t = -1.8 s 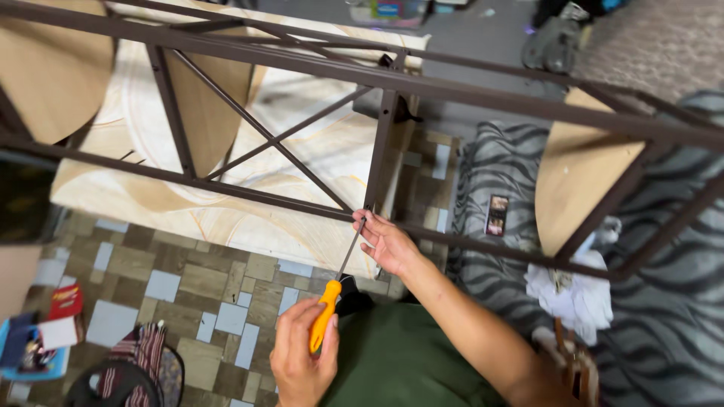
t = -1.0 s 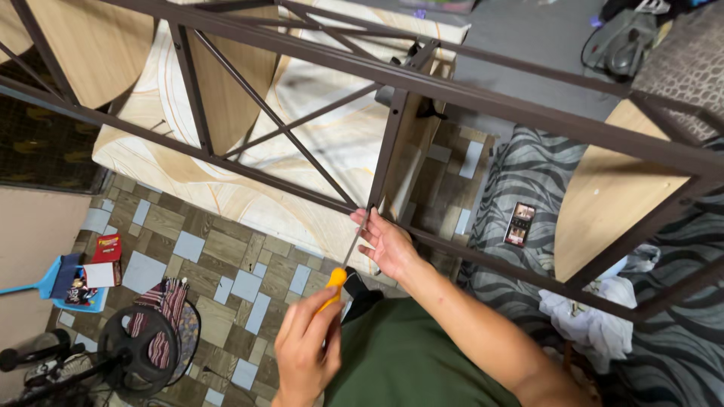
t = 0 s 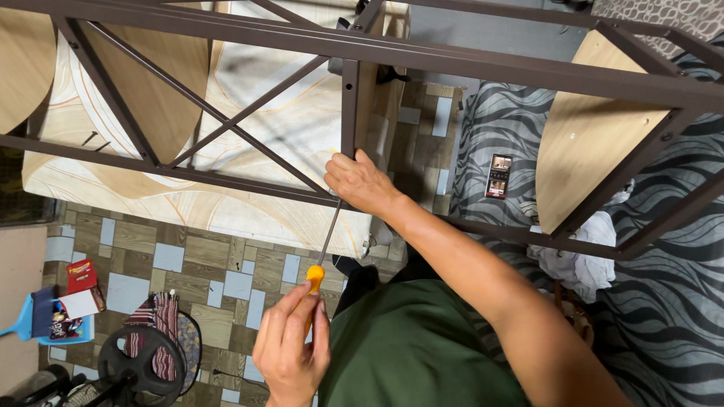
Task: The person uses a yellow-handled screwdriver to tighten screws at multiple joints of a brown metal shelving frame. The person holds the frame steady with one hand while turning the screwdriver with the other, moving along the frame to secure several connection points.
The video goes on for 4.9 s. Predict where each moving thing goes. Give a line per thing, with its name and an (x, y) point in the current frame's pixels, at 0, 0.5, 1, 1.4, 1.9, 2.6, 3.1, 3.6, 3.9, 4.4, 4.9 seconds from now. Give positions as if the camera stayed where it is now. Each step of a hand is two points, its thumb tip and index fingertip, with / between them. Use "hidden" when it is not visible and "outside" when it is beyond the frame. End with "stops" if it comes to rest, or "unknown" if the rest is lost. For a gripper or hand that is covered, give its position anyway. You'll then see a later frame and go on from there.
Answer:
left hand: (319, 302)/(312, 295) (328, 309)/(335, 289) (303, 297)/(279, 280) (322, 296)/(277, 279) (310, 293)/(265, 282) (291, 293)/(283, 287) (319, 305)/(302, 295) (322, 291)/(309, 284) (306, 286)/(310, 280) (321, 286)/(304, 280) (332, 294)/(315, 285)
right hand: (337, 182)/(339, 182) (337, 182)/(341, 184) (338, 184)/(342, 185) (339, 184)/(342, 185) (341, 183)/(345, 185) (342, 182)/(345, 182) (341, 164)/(349, 166) (343, 162)/(349, 163) (344, 162)/(348, 162) (348, 162)/(348, 166) (352, 163)/(345, 163)

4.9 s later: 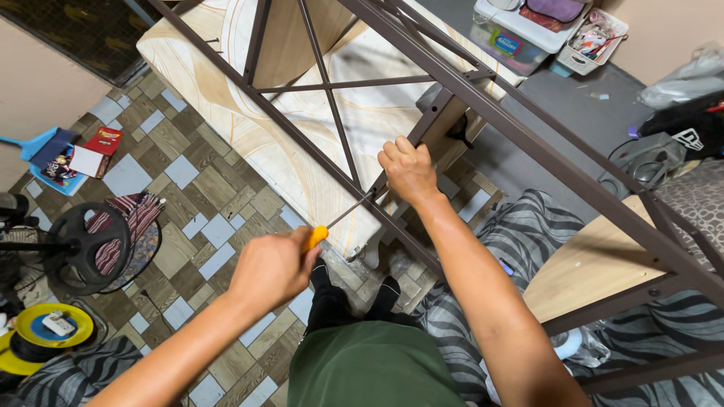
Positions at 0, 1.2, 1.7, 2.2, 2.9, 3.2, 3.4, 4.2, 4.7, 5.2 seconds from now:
left hand: (315, 251)/(305, 237) (316, 237)/(323, 256) (316, 238)/(325, 249) (314, 248)/(306, 221) (315, 234)/(320, 241) (321, 244)/(313, 227) (318, 238)/(323, 248) (310, 232)/(308, 235) (312, 233)/(326, 250) (319, 238)/(313, 234)

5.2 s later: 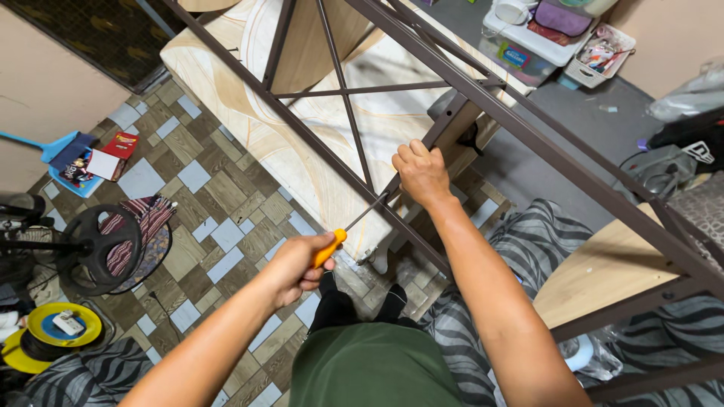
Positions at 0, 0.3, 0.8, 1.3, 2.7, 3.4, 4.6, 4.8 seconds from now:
yellow-handled screwdriver: (339, 236) (339, 226) (337, 227) (335, 228) (328, 202) (285, 18) outside outside
left hand: (333, 236)/(327, 232) (318, 252)/(330, 220) (330, 244)/(331, 225) (335, 235)/(333, 221) (321, 216)/(318, 196) (271, 31)/(280, 22) outside outside
right hand: (406, 170)/(402, 168) (406, 168)/(401, 167) (404, 169)/(400, 167) (405, 170)/(400, 167) (440, 134)/(443, 117) (409, 101)/(421, 116) (430, 87)/(442, 91) (429, 85)/(441, 88)

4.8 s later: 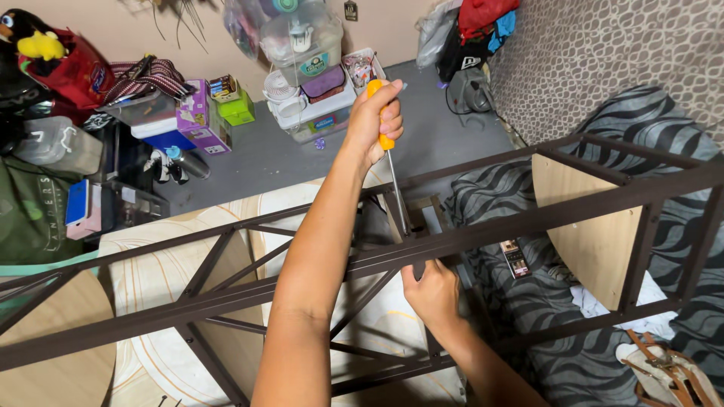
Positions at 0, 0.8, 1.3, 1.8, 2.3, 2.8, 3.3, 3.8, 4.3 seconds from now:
yellow-handled screwdriver: (387, 144) (384, 141) (385, 146) (395, 142) (392, 143) (403, 139) (415, 144) (407, 146) (398, 144)
left hand: (397, 83)/(387, 94) (387, 79)/(379, 89) (381, 86)/(374, 93) (405, 73)/(395, 90) (391, 74)/(393, 96) (399, 74)/(411, 87) (428, 77)/(429, 66) (423, 78)/(401, 70) (407, 85)/(406, 86)
right hand: (408, 259)/(414, 250) (409, 258)/(418, 234) stops

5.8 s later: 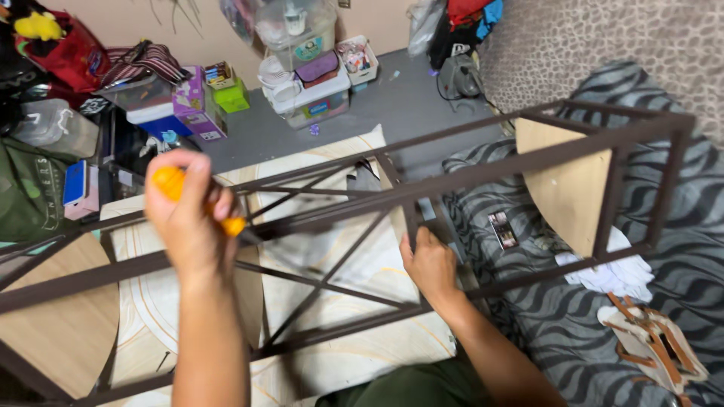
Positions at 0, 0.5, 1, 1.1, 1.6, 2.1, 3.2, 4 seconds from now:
yellow-handled screwdriver: (226, 222) outside outside outside outside (307, 392) outside (439, 317)
small black screw: hidden hidden hidden hidden hidden (329, 353) (415, 290) (404, 220)
left hand: (200, 163)/(190, 167) outside (194, 405)/(172, 397) (185, 389)/(165, 381) (192, 376)/(186, 377) (331, 378)/(319, 367) outside (456, 335)/(432, 340)
right hand: (403, 237)/(419, 242) (388, 255)/(396, 239) (332, 317)/(332, 302) (326, 329)/(328, 314) (331, 356)/(331, 350) (341, 334)/(336, 338) (422, 278)/(412, 283) (411, 218)/(404, 220)

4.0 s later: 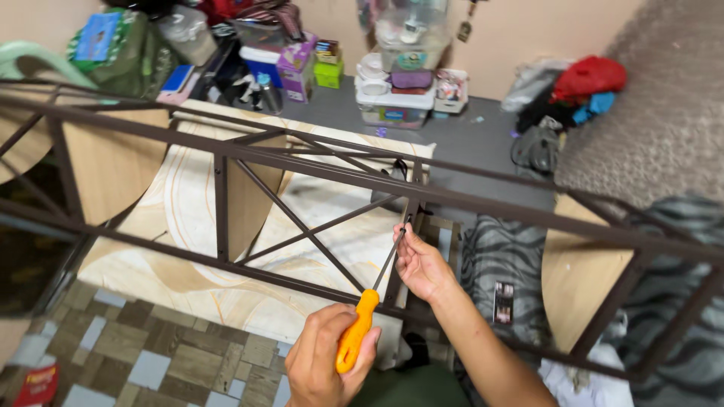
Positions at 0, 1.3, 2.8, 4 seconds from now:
yellow-handled screwdriver: (369, 300) (406, 266) (400, 270) (391, 268)
left hand: (376, 325)/(350, 312) (409, 283)/(393, 265) (401, 297)/(389, 281) (399, 271)/(391, 296)
right hand: (411, 229)/(404, 228) (419, 211)/(400, 200) (414, 222)/(402, 205) (413, 222)/(402, 205)

